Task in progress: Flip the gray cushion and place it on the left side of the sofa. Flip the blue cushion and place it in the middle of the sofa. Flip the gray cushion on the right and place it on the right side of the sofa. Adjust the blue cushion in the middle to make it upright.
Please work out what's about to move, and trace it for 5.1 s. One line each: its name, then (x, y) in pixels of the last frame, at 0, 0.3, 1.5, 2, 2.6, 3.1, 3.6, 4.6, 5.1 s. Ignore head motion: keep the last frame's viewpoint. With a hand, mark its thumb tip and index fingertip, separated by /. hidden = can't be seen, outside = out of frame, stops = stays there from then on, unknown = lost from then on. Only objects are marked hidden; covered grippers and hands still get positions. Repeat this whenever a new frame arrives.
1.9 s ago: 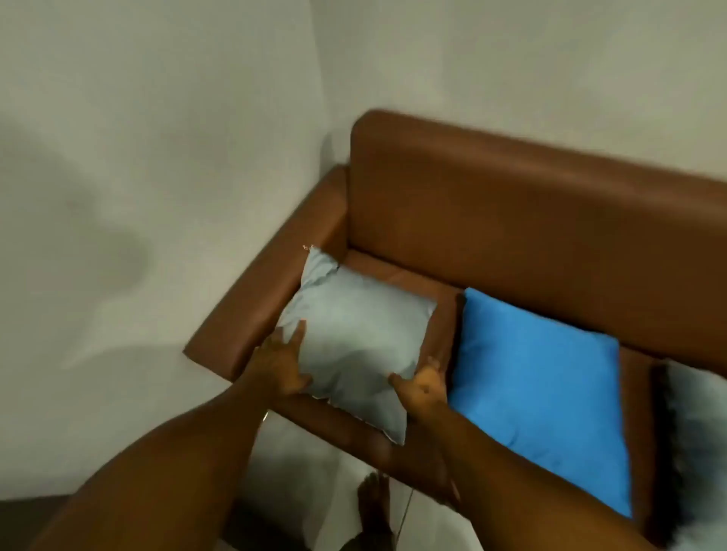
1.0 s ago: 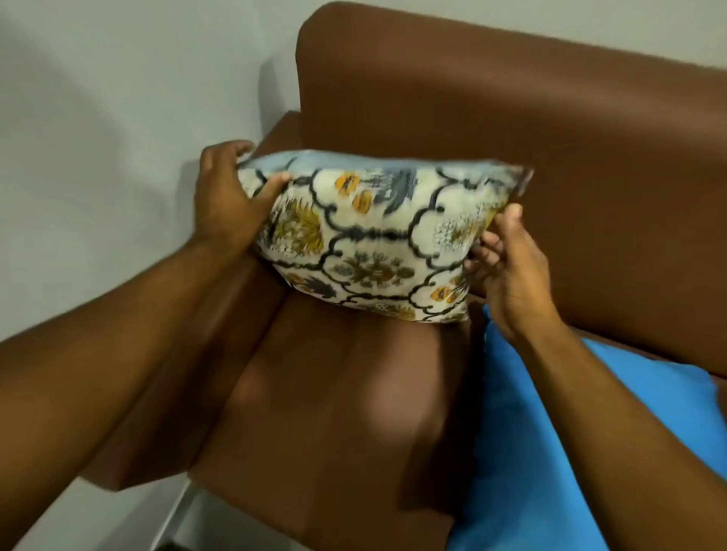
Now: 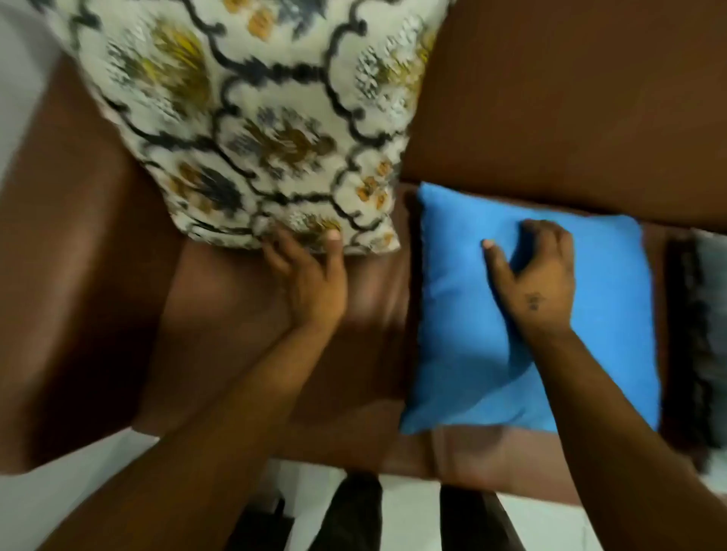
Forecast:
gray-backed cream floral cushion: (264, 108) (316, 118) stops
blue patterned cushion: (532, 312) (528, 311) (568, 154) (586, 172) (586, 172) (586, 172) (586, 172) (586, 172) (638, 164)
gray-backed cream floral cushion: (710, 347) (710, 347) (710, 347) outside outside outside outside outside outside
left hand: (330, 234)/(272, 225) (494, 314)/(440, 283) (505, 220)/(431, 235) outside/(704, 346) outside outside outside outside outside
right hand: (495, 241)/(522, 228) (621, 338)/(645, 351) (702, 276)/(726, 257) outside outside outside outside outside (604, 276)/(591, 251)

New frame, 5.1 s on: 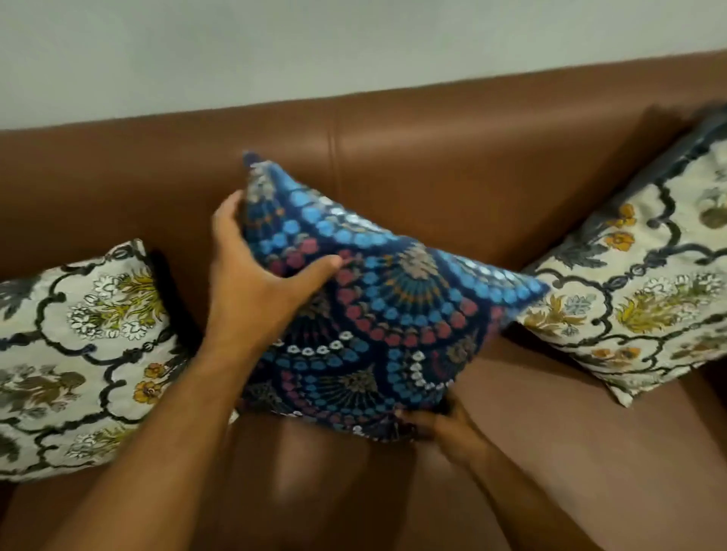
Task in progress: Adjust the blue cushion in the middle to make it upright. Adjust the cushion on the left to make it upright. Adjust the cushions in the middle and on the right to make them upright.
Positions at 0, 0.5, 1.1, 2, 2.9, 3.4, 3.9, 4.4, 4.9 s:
gray-backed cream floral cushion: (68, 366) (68, 366) (68, 366) outside outside outside (19, 320) (58, 352) (58, 352)
blue patterned cushion: (369, 318) (365, 311) (348, 304) (236, 355) (236, 355) (236, 355) (236, 355) (326, 322) (341, 321)
left hand: (339, 262)/(250, 194) (375, 251)/(326, 185) (340, 297)/(310, 270) outside outside outside (18, 349)/outside (319, 365)/(256, 246) (341, 354)/(291, 237)
right hand: (386, 421)/(410, 380) (373, 417)/(381, 400) (376, 420)/(383, 428) (23, 466)/(135, 390) unknown

